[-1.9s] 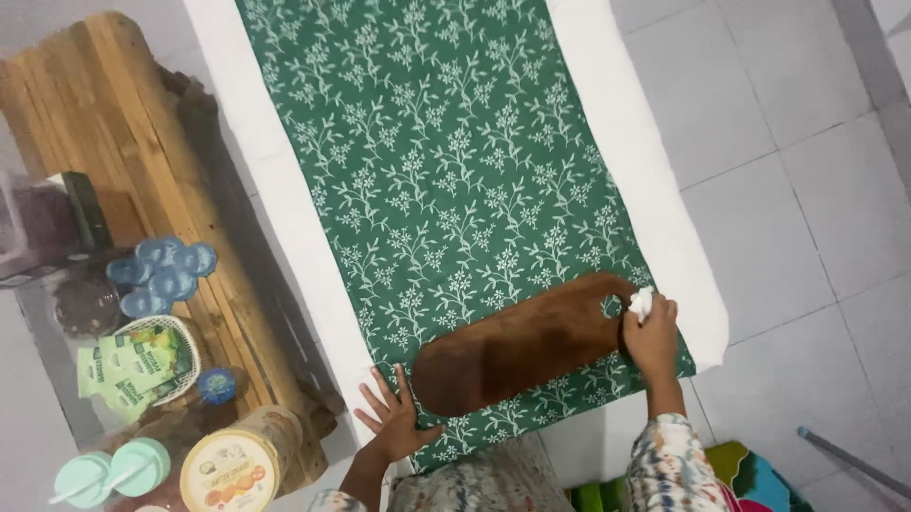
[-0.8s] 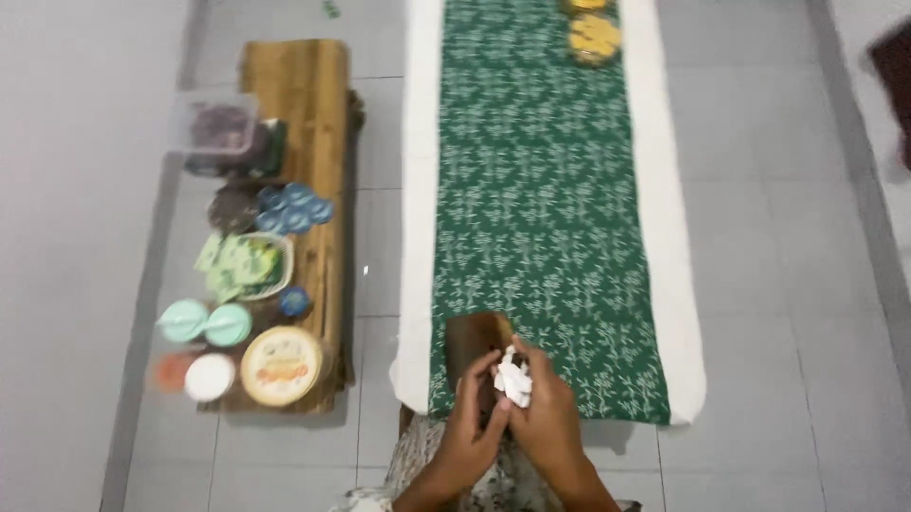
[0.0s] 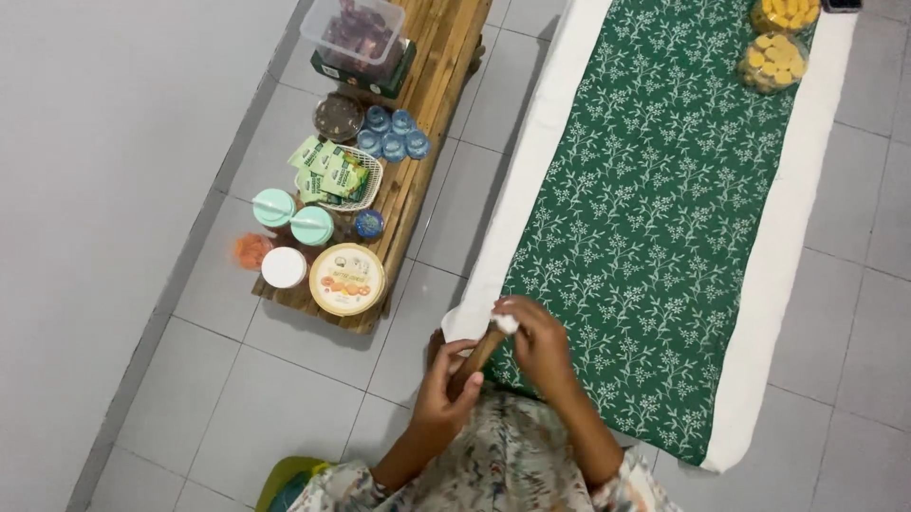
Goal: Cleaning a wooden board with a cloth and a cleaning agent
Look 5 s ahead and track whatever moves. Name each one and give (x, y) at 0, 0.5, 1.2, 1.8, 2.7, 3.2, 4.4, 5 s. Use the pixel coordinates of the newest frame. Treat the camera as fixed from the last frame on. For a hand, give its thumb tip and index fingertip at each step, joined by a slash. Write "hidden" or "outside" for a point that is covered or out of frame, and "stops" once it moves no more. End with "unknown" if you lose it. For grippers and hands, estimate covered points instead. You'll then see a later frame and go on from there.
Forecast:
wooden cutting board: (475, 358) (456, 326) (485, 284) (487, 256) (457, 267) (436, 286) (459, 284) (467, 285)
white cloth wipe: (505, 323) (517, 295) (552, 316) (499, 276) (479, 276) (515, 333) (445, 271) (448, 234)
left hand: (480, 374)/(479, 346) (423, 338)/(425, 322) (454, 263)/(444, 234) (460, 215)/(437, 202) (396, 230)/(384, 217) (365, 261)/(371, 245) (409, 252)/(410, 245) (426, 265)/(429, 244)
right hand: (515, 333)/(491, 313) (523, 304)/(504, 287) (552, 324)/(553, 309) (504, 288)/(509, 266) (485, 288)/(487, 273) (522, 329)/(526, 325) (431, 320)/(450, 277) (443, 284)/(453, 239)

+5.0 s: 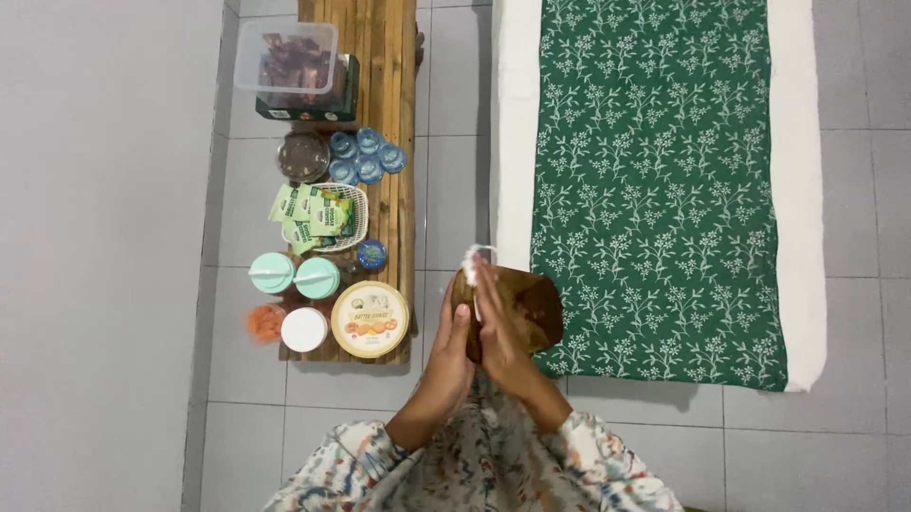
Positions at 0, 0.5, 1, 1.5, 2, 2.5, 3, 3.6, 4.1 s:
wooden cutting board: (510, 309) (513, 299) (494, 303) (487, 318) (488, 317) (493, 314) (493, 320) (494, 340) (500, 377)
white cloth wipe: (474, 263) (464, 295) (502, 286) (497, 279) (513, 293) (521, 316) (521, 331) (579, 319) (595, 348)
left hand: (463, 304)/(454, 276) (460, 296)/(457, 273) (439, 295)/(441, 274) (414, 322)/(412, 298) (414, 321)/(411, 295) (421, 322)/(419, 294) (431, 329)/(427, 303) (482, 360)/(459, 336) (492, 411)/(473, 384)
right hand: (488, 319)/(479, 266) (481, 332)/(467, 299) (501, 315)/(501, 284) (518, 312)/(498, 281) (528, 320)/(518, 297) (535, 350)/(522, 319) (534, 365)/(522, 333) (580, 321)/(579, 303) (601, 336)/(592, 337)

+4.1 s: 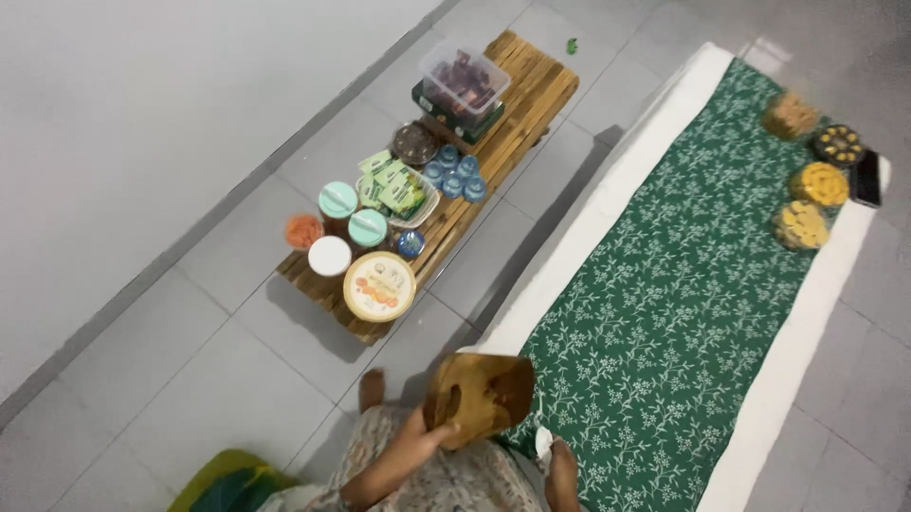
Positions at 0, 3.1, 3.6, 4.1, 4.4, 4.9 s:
wooden cutting board: (480, 397) (425, 189) (436, 163) stops
white cloth wipe: (544, 444) hidden (480, 180) (479, 239) (465, 293) (567, 497)
right hand: (556, 437)/(546, 434) (481, 196)/(490, 215) (478, 191)/(485, 184) (476, 245)/(483, 242) (466, 284)/(473, 290) (598, 506)/(597, 488)

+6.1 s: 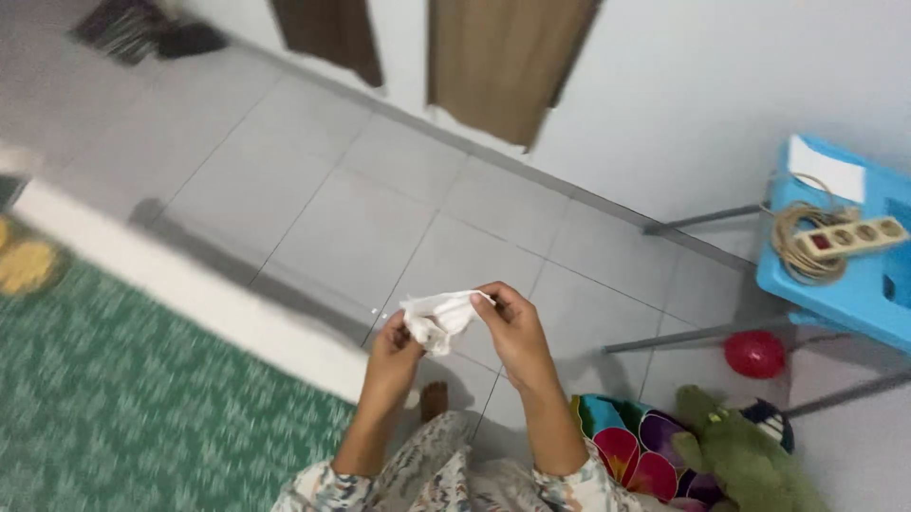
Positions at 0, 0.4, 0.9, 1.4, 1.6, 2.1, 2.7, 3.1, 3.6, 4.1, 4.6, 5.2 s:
white cloth wipe: (440, 319) (481, 237) (457, 114) (383, 105) (341, 119) (205, 106) (101, 115) (24, 83) outside outside outside outside
left hand: (435, 331)/(426, 307) (466, 236)/(460, 228) (447, 120)/(438, 127) (382, 104)/(373, 110) (340, 123)/(333, 129) (196, 119)/(197, 126) (93, 130)/(98, 137) (37, 106)/(35, 108) outside outside outside outside/(6, 188)
right hand: (476, 298)/(472, 296) (491, 235)/(494, 228) (471, 111)/(466, 102) (394, 96)/(384, 103) (350, 106)/(342, 117) (197, 105)/(182, 109) (69, 90)/(66, 110) (12, 63)/outside outside outside outside (34, 172)/(4, 186)

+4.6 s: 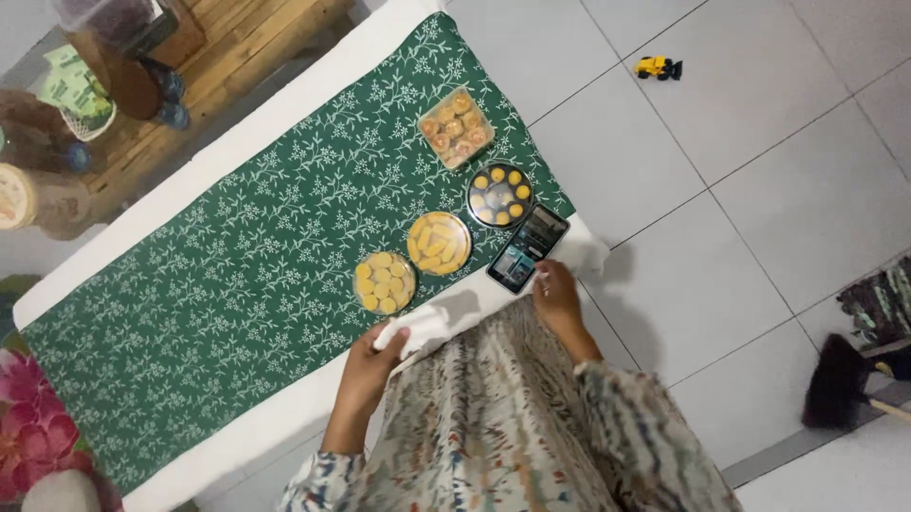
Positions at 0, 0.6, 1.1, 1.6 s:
white cloth wipe: (416, 331) (416, 357) (413, 359) (412, 365)
left hand: (408, 330)/(405, 323) (408, 359)/(413, 353) (405, 362)/(411, 356) (404, 367)/(407, 359)
right hand: (534, 278)/(533, 266) (566, 269)/(557, 238) (573, 269)/(561, 235) (568, 267)/(562, 233)

